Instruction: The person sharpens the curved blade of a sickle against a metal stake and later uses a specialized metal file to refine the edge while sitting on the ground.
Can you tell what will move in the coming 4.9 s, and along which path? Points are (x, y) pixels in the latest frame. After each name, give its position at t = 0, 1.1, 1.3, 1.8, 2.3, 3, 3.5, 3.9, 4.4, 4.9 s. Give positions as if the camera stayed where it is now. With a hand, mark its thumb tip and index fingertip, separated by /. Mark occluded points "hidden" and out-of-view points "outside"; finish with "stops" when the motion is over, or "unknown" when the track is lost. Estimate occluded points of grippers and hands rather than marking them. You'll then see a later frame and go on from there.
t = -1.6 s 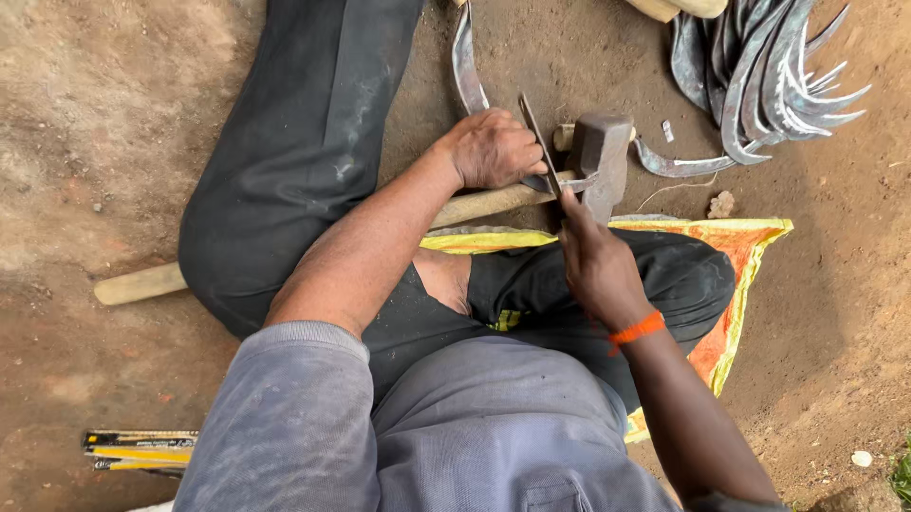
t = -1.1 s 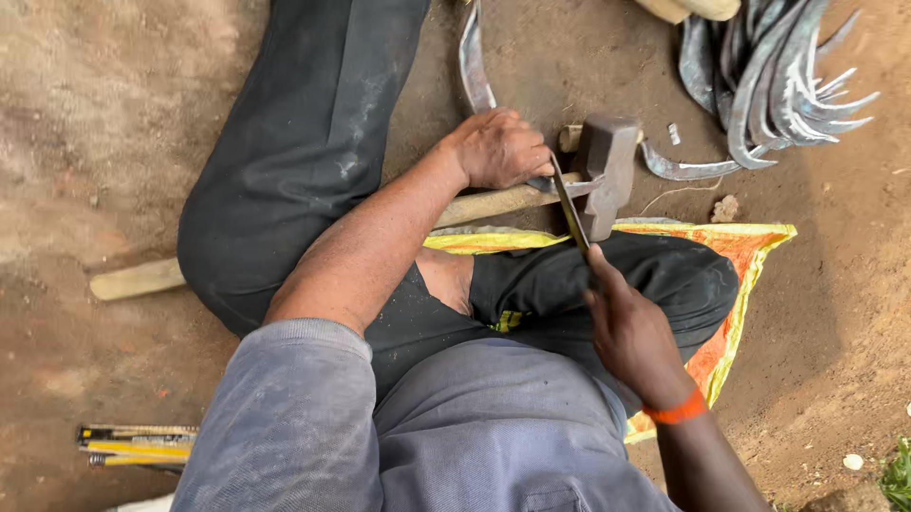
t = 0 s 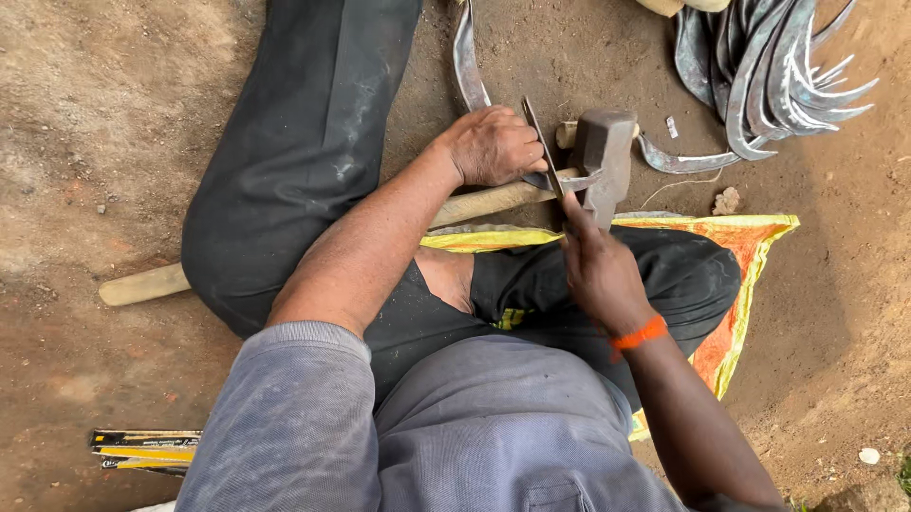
metal hand file: (549, 165) (546, 149) (570, 209) (568, 200) (541, 144) (566, 216) (549, 172) (660, 173) (645, 209) (634, 196)
curved sickle with wooden handle: (473, 90) (474, 85) (477, 83) (477, 78) (467, 79) (471, 79) (470, 78) (497, 133) stops
left hand: (543, 165)/(522, 153) (545, 166)/(525, 154) (543, 162)/(522, 152) (540, 162)/(521, 150) (540, 162)/(521, 149) (542, 159)/(519, 145) (536, 161)/(515, 148) (396, 52)/(390, 6) (408, 347)/(393, 337) outside
right hand: (567, 245)/(574, 199) (566, 236)/(573, 192) (578, 270)/(587, 223) (570, 264)/(577, 217) (555, 218)/(561, 173) (580, 287)/(587, 239) (551, 246)/(561, 197) (622, 262)/(648, 213) (613, 274)/(638, 226) (596, 268)/(621, 222)

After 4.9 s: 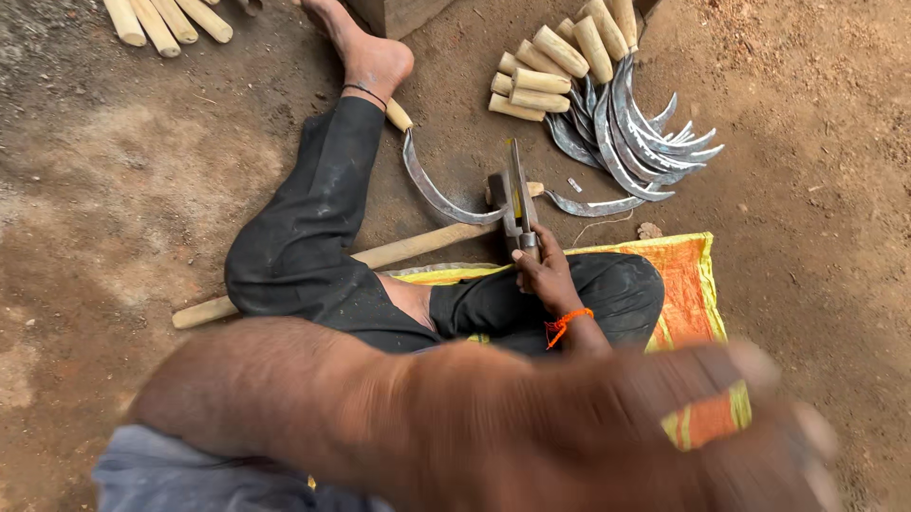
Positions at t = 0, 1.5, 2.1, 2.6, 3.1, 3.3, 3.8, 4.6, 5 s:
metal hand file: (520, 203) (520, 198) (490, 206) (501, 224) (479, 207) (479, 211) (503, 226) (499, 222) (496, 221)
curved sickle with wooden handle: (421, 181) (437, 202) (420, 194) (420, 195) (418, 192) (417, 195) (422, 194) stops
left hand: (396, 24)/outside (428, 199)/(406, 182) (474, 209)/(458, 213) (476, 212)/(457, 214) (478, 212)/(460, 215) (475, 210)/(459, 212) (478, 212)/(459, 216) stops
right hand: (514, 261)/(525, 228) (514, 261)/(526, 216) (521, 238)/(511, 213) (533, 254)/(522, 229) (505, 241)/(494, 214) (509, 247)/(498, 218) (532, 262)/(520, 234) (525, 259)/(516, 229) (522, 260)/(510, 227)

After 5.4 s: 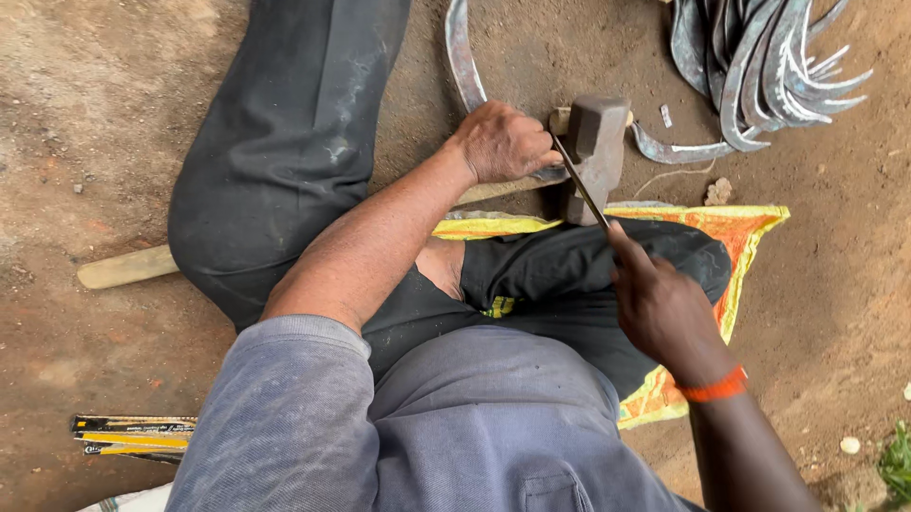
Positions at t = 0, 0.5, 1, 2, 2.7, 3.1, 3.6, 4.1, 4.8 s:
metal hand file: (588, 196) (556, 149) (563, 161) (576, 178) (588, 209) (585, 207) (567, 170) (550, 145) (563, 166)
right hand: (608, 270)/(606, 218) (593, 241)/(593, 196) (587, 234)/(586, 183) (598, 254)/(600, 208) (601, 265)/(601, 215) (600, 268)/(602, 218) (588, 246)/(594, 201) (581, 227)/(584, 183) (588, 244)/(592, 201)

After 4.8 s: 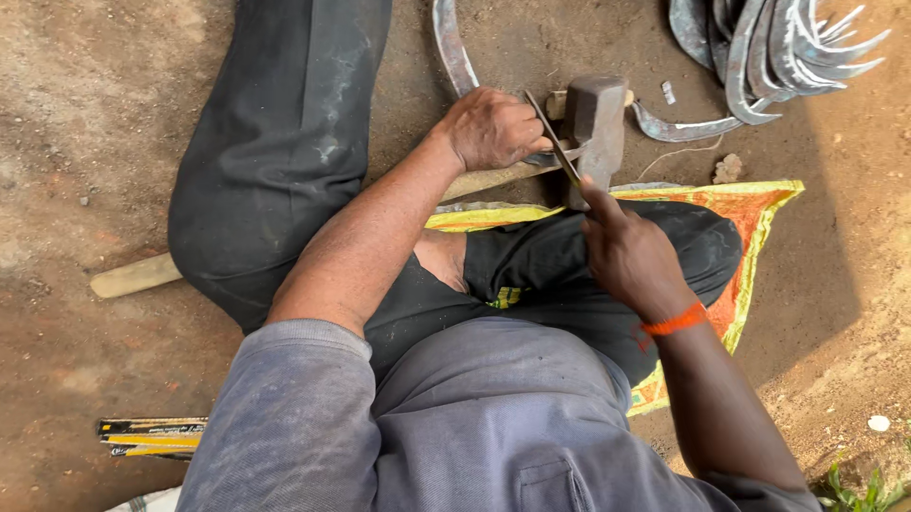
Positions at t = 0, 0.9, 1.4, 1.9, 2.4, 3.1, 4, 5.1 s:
metal hand file: (562, 156) (551, 141) (572, 181) (585, 189) (553, 151) (580, 188) (549, 146) (606, 160)
right hand: (590, 235)/(593, 191) (583, 227)/(585, 181) (594, 248)/(593, 201) (600, 253)/(603, 206) (582, 232)/(585, 190) (594, 257)/(598, 208) (575, 227)/(579, 186) (617, 247)/(633, 201)

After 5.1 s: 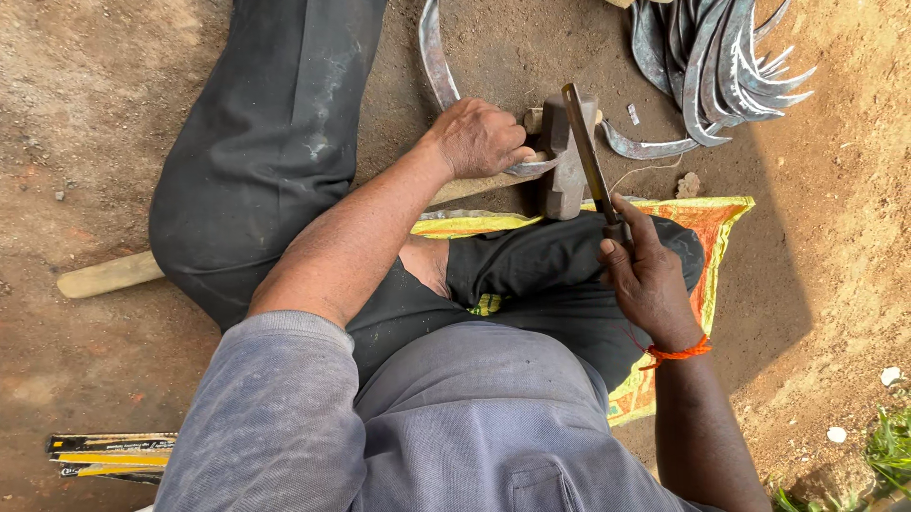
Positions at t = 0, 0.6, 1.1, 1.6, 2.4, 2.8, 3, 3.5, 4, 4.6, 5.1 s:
metal hand file: (592, 165) (584, 190) (577, 179) (586, 186) (588, 187) (588, 190) (559, 154) (584, 185) (592, 202) (558, 157) (574, 190)
left hand: (529, 155)/(503, 146) (548, 153)/(526, 148) stops
right hand: (604, 246)/(617, 204) (625, 256)/(621, 216) (608, 241)/(597, 192) (614, 245)/(607, 199) (616, 245)/(608, 200) (614, 250)/(607, 203) (595, 227)/(591, 182) (612, 250)/(605, 201) (617, 266)/(610, 218) (596, 227)/(591, 185) (601, 255)/(599, 209)

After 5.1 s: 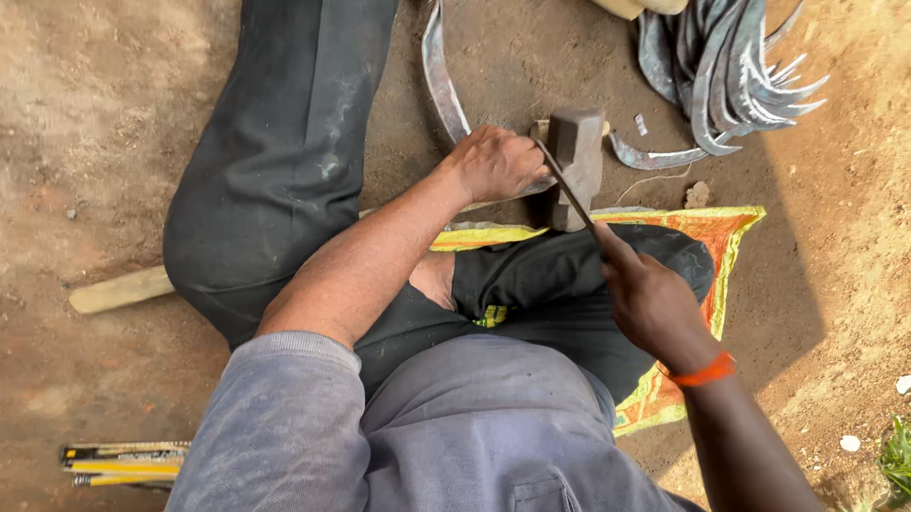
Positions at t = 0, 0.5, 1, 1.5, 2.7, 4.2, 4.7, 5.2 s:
metal hand file: (574, 201) (587, 208) (565, 177) (555, 168) (573, 177) (658, 152) (587, 192) (577, 205)
curved sickle with wooden handle: (447, 107) (453, 102) (450, 100) (451, 101) (453, 91) (457, 111) (441, 93) (438, 90)
left hand: (547, 165)/(525, 159) (546, 165)/(526, 160) (548, 171)/(525, 164) (547, 166)/(529, 157) (549, 166)/(525, 159) outside (530, 154)/(499, 150) (533, 156)/(505, 149)
right hand: (602, 267)/(599, 220) (606, 270)/(604, 222) (597, 254)/(595, 212) (588, 245)/(587, 200) (596, 249)/(593, 206) (628, 226)/(645, 188) (610, 266)/(618, 223) (611, 284)/(608, 233)

